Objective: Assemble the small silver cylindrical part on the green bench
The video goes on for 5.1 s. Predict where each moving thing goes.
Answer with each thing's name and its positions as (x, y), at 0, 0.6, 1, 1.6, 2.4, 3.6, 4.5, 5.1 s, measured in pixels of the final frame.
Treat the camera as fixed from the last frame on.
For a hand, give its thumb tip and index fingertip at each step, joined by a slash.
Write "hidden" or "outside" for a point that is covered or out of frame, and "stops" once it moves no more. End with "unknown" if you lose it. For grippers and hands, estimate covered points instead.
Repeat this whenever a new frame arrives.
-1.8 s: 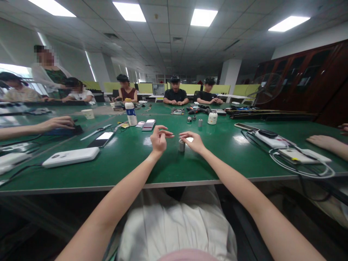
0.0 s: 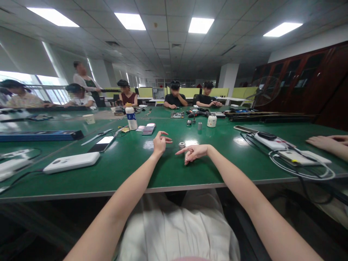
left hand: (165, 139)/(167, 135) (165, 138)/(166, 131) (166, 138)/(166, 130) (167, 139)/(168, 131) (166, 139)/(168, 132) (166, 139)/(166, 127) (165, 138)/(165, 129) (165, 138)/(166, 131)
right hand: (189, 161)/(177, 156) (179, 138)/(181, 131) (180, 140)/(179, 134) (180, 140)/(178, 136) (190, 146)/(189, 142) (180, 139)/(179, 137) (180, 139)/(180, 134) (189, 145)/(190, 141)

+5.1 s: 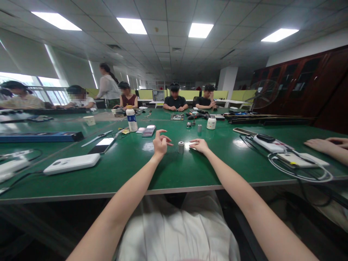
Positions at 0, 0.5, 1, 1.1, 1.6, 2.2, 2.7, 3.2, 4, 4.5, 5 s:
left hand: (166, 140)/(166, 133) (165, 138)/(165, 134) (163, 137)/(161, 134) (162, 137)/(160, 134) (165, 137)/(163, 136) (161, 133)/(165, 134) (168, 136)/(171, 137) stops
right hand: (188, 147)/(189, 143) (187, 144)/(187, 140) (181, 141)/(180, 138) (180, 141)/(180, 138) (180, 141)/(179, 138) (191, 147)/(190, 143) (185, 140)/(184, 137) (180, 140)/(180, 138) (187, 140)/(187, 135) (188, 147)/(188, 143) (180, 142)/(179, 138)

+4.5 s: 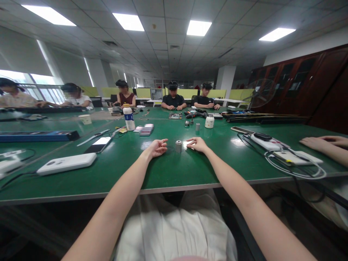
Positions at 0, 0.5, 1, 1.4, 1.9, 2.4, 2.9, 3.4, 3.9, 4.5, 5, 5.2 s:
left hand: (164, 137)/(168, 138) (164, 137)/(168, 138) (165, 138)/(168, 139) (165, 136)/(166, 137) (161, 135)/(157, 123) (164, 137)/(166, 129) (163, 137)/(166, 133) (163, 139)/(163, 131) (165, 139)/(165, 131) (164, 137)/(163, 125) stops
right hand: (186, 146)/(186, 141) (178, 141)/(177, 137) (177, 141)/(177, 138) (177, 141)/(176, 138) (177, 141)/(177, 138) (186, 140)/(187, 137) (187, 147)/(188, 144) (183, 139)/(183, 137) (177, 140)/(178, 139) (178, 140)/(177, 138) (177, 140)/(177, 137) (183, 137)/(183, 134)

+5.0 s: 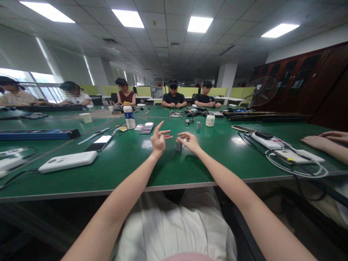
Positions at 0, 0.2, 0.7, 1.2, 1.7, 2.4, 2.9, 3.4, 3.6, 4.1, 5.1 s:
left hand: (164, 136)/(163, 122) (163, 137)/(163, 123) (163, 137)/(164, 126) (163, 137)/(164, 126) (163, 137)/(164, 127) (163, 138)/(165, 128) stops
right hand: (178, 139)/(178, 135) (183, 135)/(184, 132) (187, 145)/(187, 141) (183, 139)/(182, 135) (178, 138)/(177, 135) (178, 140)/(177, 136) (184, 140)/(183, 137) (184, 146)/(183, 142) (184, 139)/(183, 135) (178, 138)/(177, 135) (184, 142)/(184, 138)

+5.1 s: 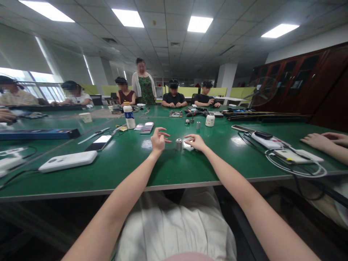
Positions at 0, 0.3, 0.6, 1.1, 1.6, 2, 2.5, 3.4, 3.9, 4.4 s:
left hand: (163, 137)/(165, 130) (163, 137)/(165, 131) (163, 138)/(165, 132) (163, 137)/(165, 133) (164, 138)/(166, 134) (164, 138)/(166, 134) (161, 137)/(161, 133) (174, 136)/(174, 134) (179, 139)/(179, 139) (170, 142)/(168, 142)
right hand: (184, 142)/(184, 138) (184, 147)/(183, 141) (184, 147)/(183, 141) (181, 138)/(180, 133) (177, 138)/(177, 135) (178, 138)/(178, 134) (185, 145)/(184, 141) (178, 138)/(178, 135) (198, 125)/(195, 136) (195, 128)/(198, 137)

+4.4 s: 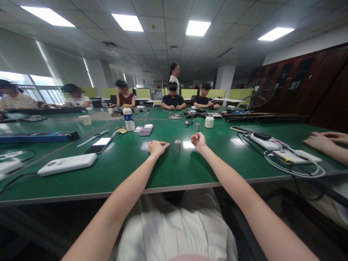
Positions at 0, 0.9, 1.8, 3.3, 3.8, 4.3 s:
left hand: (170, 144)/(167, 144) (178, 140)/(178, 139) (169, 144)/(166, 144) (179, 138)/(178, 139) stops
right hand: (194, 130)/(197, 139) (188, 131)/(188, 142) stops

